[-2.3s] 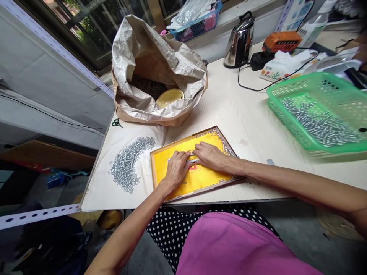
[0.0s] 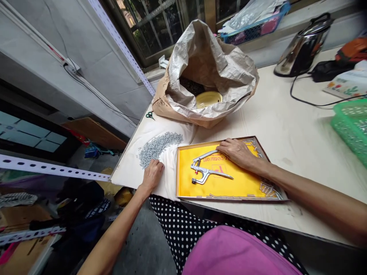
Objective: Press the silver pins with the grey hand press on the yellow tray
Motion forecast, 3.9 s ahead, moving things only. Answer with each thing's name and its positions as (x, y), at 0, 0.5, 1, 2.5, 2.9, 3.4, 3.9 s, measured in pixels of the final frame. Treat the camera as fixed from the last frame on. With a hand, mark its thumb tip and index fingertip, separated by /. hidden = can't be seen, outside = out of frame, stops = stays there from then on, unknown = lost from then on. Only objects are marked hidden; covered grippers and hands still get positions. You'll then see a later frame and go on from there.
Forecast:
grey metal hand press: (204, 168) (203, 168) (203, 170) (204, 177) (211, 175) (213, 164) (201, 164)
small silver pin: hidden (195, 177) (194, 179) (197, 188) hidden hidden hidden
left hand: (163, 166)/(164, 170) (197, 174)/(193, 178) (198, 180)/(194, 183) (200, 189)/(189, 196) (213, 182)/(214, 165) (217, 163)/(214, 165) (226, 180)/(228, 183)
right hand: (221, 152)/(220, 153) (221, 149)/(219, 151) (219, 151)/(218, 153) (219, 184)/(209, 160) (219, 180)/(214, 162) (217, 162)/(218, 163) (220, 149)/(219, 151)

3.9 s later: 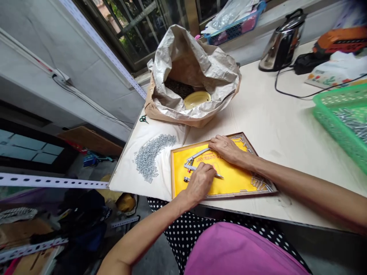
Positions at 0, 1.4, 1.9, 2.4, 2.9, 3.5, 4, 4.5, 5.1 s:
grey metal hand press: (194, 163) (214, 161) (201, 163) (200, 165) (201, 168) (201, 171) (202, 172) (202, 172) (208, 170)
small silver pin: hidden (176, 165) (192, 170) (191, 174) (192, 178) (195, 182) (195, 183) (195, 183) hidden
left hand: (218, 177)/(220, 180) (178, 166)/(177, 166) (193, 169)/(191, 172) (193, 175)/(188, 179) (195, 179)/(188, 184) (197, 183)/(190, 188) (196, 183)/(191, 189) (199, 183)/(192, 189) (210, 179)/(209, 164)
right hand: (212, 148)/(212, 149) (237, 143)/(239, 146) (213, 144)/(215, 148) (210, 154)/(212, 149) (212, 158)/(208, 150) (210, 150)/(210, 151) (211, 174)/(206, 151) (214, 179)/(207, 153) (216, 178)/(210, 157)

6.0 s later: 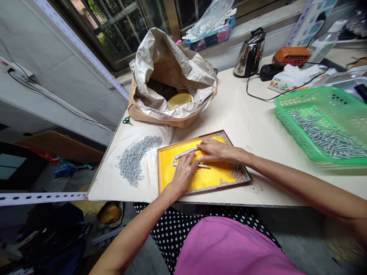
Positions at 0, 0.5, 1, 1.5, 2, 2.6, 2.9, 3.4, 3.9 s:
grey metal hand press: (188, 158) (187, 164) (187, 164) (186, 163) (186, 157) (190, 157) (189, 166) stops
small silver pin: hidden hidden hidden hidden hidden (154, 167) (180, 176) (182, 176) (184, 178)
left hand: (198, 166)/(200, 162) (170, 170)/(172, 168) (143, 178)/(145, 179) (143, 175)/(147, 175) (149, 173)/(152, 173) (156, 169)/(156, 168) (182, 175)/(179, 177) (186, 175)/(181, 179) (187, 179)/(181, 183)
right hand: (199, 160)/(199, 152) (201, 148)/(202, 150) (201, 148)/(201, 150) (192, 170)/(194, 168) (192, 164)/(196, 165) (198, 163)/(202, 165) (197, 168)/(199, 172) (198, 168)/(198, 172) (200, 177)/(194, 159)

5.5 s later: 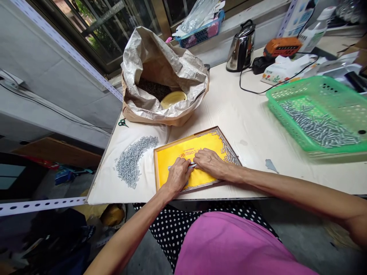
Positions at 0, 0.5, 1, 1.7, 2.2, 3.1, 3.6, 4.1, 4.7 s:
grey metal hand press: (191, 165) (191, 163) (183, 165) (195, 149) (191, 159) (190, 167) (185, 169) stops
left hand: (192, 168)/(192, 166) (192, 169)/(192, 163) (198, 176)/(199, 177) (169, 150)/(179, 151) (181, 163)/(184, 169) (145, 150)/(146, 151) (144, 152)/(146, 153) (159, 157)/(158, 159) (178, 177)/(176, 182)
right hand: (194, 165)/(197, 165) (195, 168)/(195, 160) (197, 151)/(197, 153) (216, 133)/(214, 133) (210, 141)/(208, 142) (204, 148)/(205, 149) (197, 149)/(198, 152) stops

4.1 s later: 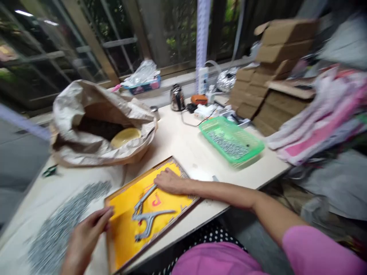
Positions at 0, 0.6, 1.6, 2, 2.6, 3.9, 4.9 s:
grey metal hand press: (147, 213) (147, 213) (146, 218) (147, 222) (146, 225) (149, 222) (144, 210)
yellow tray with brown rim: (150, 210) (150, 210) (150, 210) (150, 210) (150, 210) (165, 210) (168, 206)
small silver pin: hidden (138, 231) (137, 238) (139, 241) (140, 242) hidden hidden
left hand: (111, 210)/(111, 212) (139, 230)/(137, 238) (143, 236)/(137, 245) (143, 240)/(138, 249) (142, 242)/(137, 251) (158, 231)/(151, 205) (154, 215)/(153, 207)
right hand: (158, 184)/(160, 186) (157, 185)/(159, 188) (152, 188)/(155, 190) (155, 206)/(151, 194) (162, 224)/(149, 202) (161, 223)/(144, 203) (153, 213)/(151, 199)

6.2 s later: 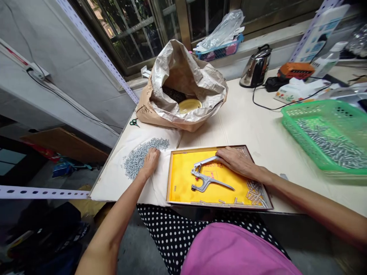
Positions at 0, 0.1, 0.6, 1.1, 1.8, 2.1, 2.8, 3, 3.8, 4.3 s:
grey metal hand press: (205, 175) (204, 174) (203, 174) (202, 174) (201, 175) (201, 180) (200, 183) (201, 182) (202, 167) (195, 167)
small silver pin: hidden hidden (195, 181) (194, 182) (194, 185) (192, 189) (192, 191) hidden hidden hidden
left hand: (157, 154)/(160, 157) (158, 153)/(160, 156) (198, 180)/(192, 182) (196, 183)/(194, 185) (195, 186)/(191, 191) (195, 191)/(188, 196) (194, 191)/(187, 198) (193, 189)/(189, 190) (200, 170)/(200, 169) (210, 181)/(208, 184)
right hand: (216, 159)/(219, 161) (213, 159)/(218, 161) (214, 156)/(215, 158) (213, 156)/(214, 158) (212, 157)/(213, 160) (209, 175)/(208, 162) (212, 191)/(207, 166) (213, 191)/(206, 168) (206, 166)/(206, 170) (210, 157)/(211, 159)

